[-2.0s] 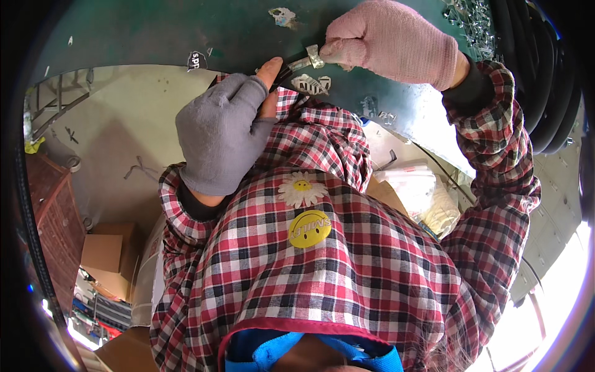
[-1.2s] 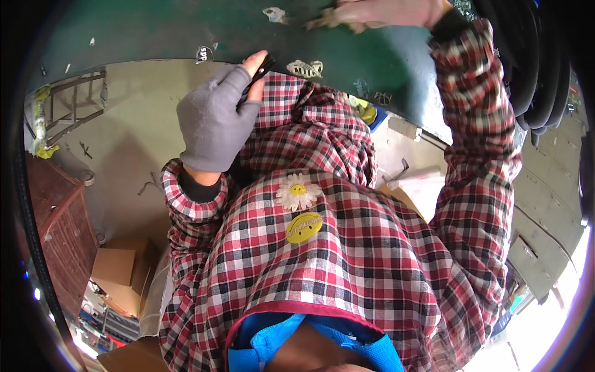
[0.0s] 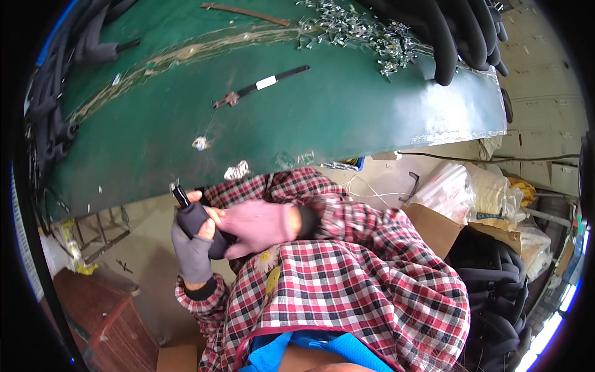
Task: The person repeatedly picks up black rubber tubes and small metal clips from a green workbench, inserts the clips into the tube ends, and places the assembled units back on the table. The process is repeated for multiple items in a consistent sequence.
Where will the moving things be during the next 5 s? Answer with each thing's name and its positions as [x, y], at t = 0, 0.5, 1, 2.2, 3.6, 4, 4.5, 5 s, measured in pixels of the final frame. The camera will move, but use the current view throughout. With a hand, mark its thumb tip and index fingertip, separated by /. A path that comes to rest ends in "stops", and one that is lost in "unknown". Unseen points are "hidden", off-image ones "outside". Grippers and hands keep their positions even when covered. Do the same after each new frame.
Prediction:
black foam-covered bent tube: [200, 226] [209, 228] [190, 222] [205, 222] [205, 208] [210, 198] [216, 207] [227, 210]
flat metal insertion tool with white band: [260, 86] [260, 86] [260, 86] [260, 86] [250, 110] [244, 126] [228, 163] [230, 179]
small metal spring clip: hidden hidden [229, 211] [230, 189] [205, 178] [212, 170] [221, 178] [232, 185]
left hand: [207, 220]/[195, 191] [230, 228]/[211, 206] [212, 218]/[190, 197] [225, 215]/[200, 196] [218, 206]/[202, 195] [217, 198]/[203, 184] [225, 207]/[208, 190] [234, 214]/[218, 195]
right hand: [229, 251]/[218, 227] [302, 45]/[298, 44] [226, 195]/[226, 195] [227, 199]/[222, 187] [248, 115]/[242, 107] [248, 137]/[250, 126] [232, 166]/[226, 153] [230, 180]/[239, 165]

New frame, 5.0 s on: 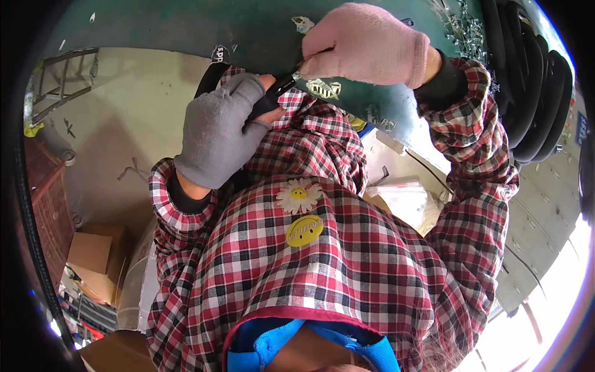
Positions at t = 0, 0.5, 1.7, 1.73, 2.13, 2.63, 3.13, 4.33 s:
black foam-covered bent tube: [266, 102] [263, 93] [428, 39] [495, 58] [522, 67] hidden hidden hidden
flat metal insertion tool with white band: [303, 69] [296, 64] outside stops
right hand: [311, 70]/[324, 63] [305, 68]/[318, 62] [442, 141]/[471, 114] [475, 145]/[498, 122] [538, 106]/[545, 109] [532, 88]/[539, 86] [450, 29]/outside [441, 14]/[440, 6]

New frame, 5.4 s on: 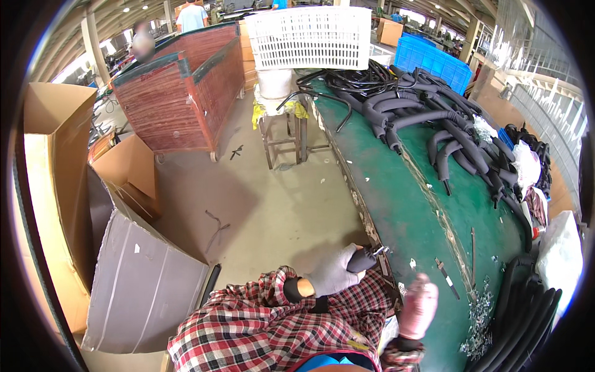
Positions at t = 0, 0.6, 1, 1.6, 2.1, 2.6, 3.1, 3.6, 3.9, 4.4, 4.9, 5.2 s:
black foam-covered bent tube: [361, 260] [356, 266] [358, 271] [357, 271] [356, 269] [362, 284] [367, 293] [371, 280] [371, 281] [357, 271] stops
small metal spring clip: hidden hidden hidden hidden hidden [398, 275] [395, 285] [403, 299] [396, 295] [383, 288] [371, 281] [374, 280]
left hand: [363, 274]/[364, 254] [359, 275]/[360, 256] [359, 283]/[362, 263] [359, 282]/[362, 259] [358, 281]/[366, 256] [363, 291]/[374, 269] [365, 300]/[379, 279] [374, 291]/[386, 269] [374, 290]/[386, 267] [359, 283]/[370, 262] [362, 283]/[373, 262] [364, 282]/[375, 261]
right hand: [421, 288]/[421, 287] [360, 280]/[360, 274] [370, 282]/[358, 266] [370, 282]/[358, 267] [367, 279]/[362, 271] [408, 277]/[396, 269] [403, 285]/[392, 280] [417, 288]/[409, 284] [393, 279]/[380, 263] [375, 283]/[361, 273] [369, 282]/[367, 275] [369, 283]/[369, 276]

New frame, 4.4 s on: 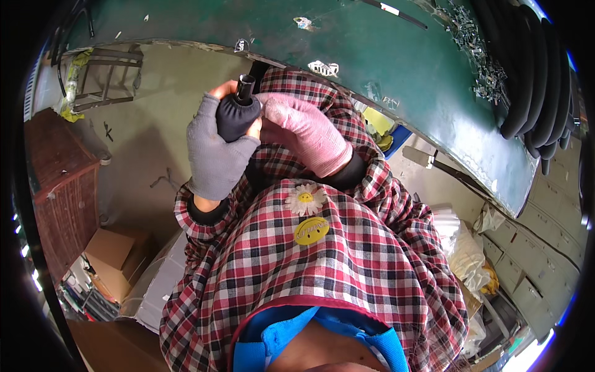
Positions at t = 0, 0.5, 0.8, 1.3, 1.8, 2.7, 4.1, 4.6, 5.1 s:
black foam-covered bent tube: [237, 114] [243, 110] [243, 106] [264, 109] [248, 110] [254, 102] [281, 113] [280, 119] [285, 115]
small metal spring clip: [295, 95] [271, 100] [273, 97] hidden hidden hidden [299, 79] [295, 88] [292, 70]
left hand: [259, 121]/[239, 87] [262, 116]/[245, 80] [265, 112]/[244, 76] [278, 113]/[264, 77] [266, 116]/[251, 82] [269, 107]/[257, 76] [288, 115]/[281, 81] [289, 121]/[283, 86] [293, 118]/[289, 82]
right hand: [274, 103]/[251, 102] [268, 108]/[260, 97] [269, 111]/[261, 98] [289, 89]/[267, 87] [270, 107]/[257, 98] [288, 92]/[268, 98] [312, 71]/[286, 72] [295, 81]/[277, 80] [305, 79]/[280, 72]

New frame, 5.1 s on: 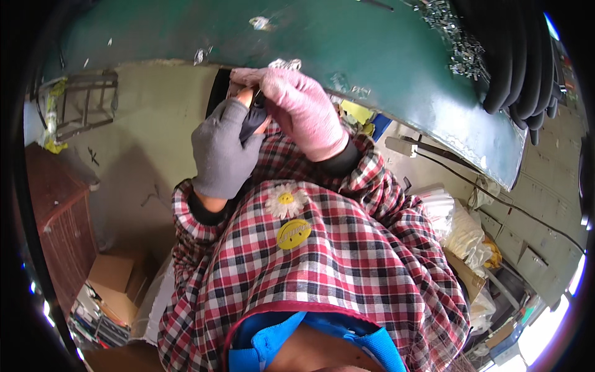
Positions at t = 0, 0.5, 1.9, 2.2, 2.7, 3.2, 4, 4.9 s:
black foam-covered bent tube: [254, 118] [236, 88] [244, 102] [248, 110] [257, 117] [260, 118] [258, 117] [139, 284]
flat metal insertion tool with white band: [375, 3] [330, 3] [294, 61] [294, 68] [295, 77] [294, 83] [281, 91] outside
small metal spring clip: [255, 71] [253, 57] [266, 72] [269, 80] [277, 90] hidden hidden hidden
left hand: [264, 120]/[254, 84] [248, 91]/[235, 66] [256, 110]/[247, 79] [253, 118]/[251, 82] [257, 126]/[258, 90] [265, 125]/[264, 93] [256, 124]/[260, 93] [106, 290]/[84, 268]
right hand: [266, 79]/[242, 76] [345, 5]/[347, 3] [304, 62]/[306, 56] [301, 69]/[305, 65] [301, 78]/[318, 78] [301, 81]/[317, 80] [291, 97]/[308, 85] [275, 102]/[267, 72]

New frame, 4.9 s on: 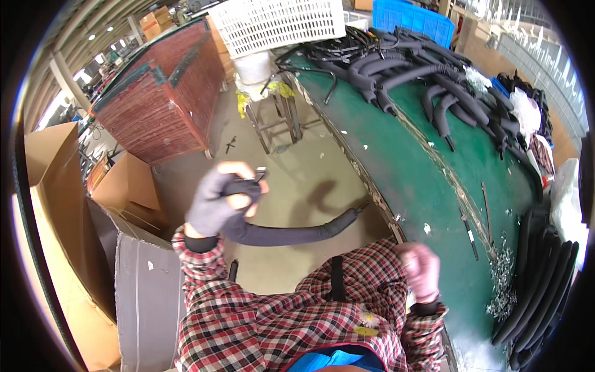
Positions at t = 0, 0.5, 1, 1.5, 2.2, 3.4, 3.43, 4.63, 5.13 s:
black foam-covered bent tube: [265, 236] [361, 268] [382, 239] [392, 255] [383, 251] [386, 247] [388, 249] [393, 237] [394, 245]
small metal spring clip: hidden hidden hidden hidden [492, 246] [461, 256] [449, 254] [408, 244] hidden
left hand: [246, 202]/[247, 175] [305, 198]/[300, 181] [388, 251]/[396, 229] [392, 268]/[406, 247] [386, 263]/[395, 241] [389, 257]/[396, 246] [389, 258]/[397, 246] [397, 248]/[404, 235] [398, 255]/[408, 239]
right hand: [400, 259]/[406, 243] [377, 277]/[377, 258] [356, 267]/[365, 251] [495, 268]/[497, 261] [495, 247]/[496, 243] [457, 268]/[461, 255] [447, 265]/[452, 253] [407, 250]/[409, 245] [411, 256]/[397, 247]

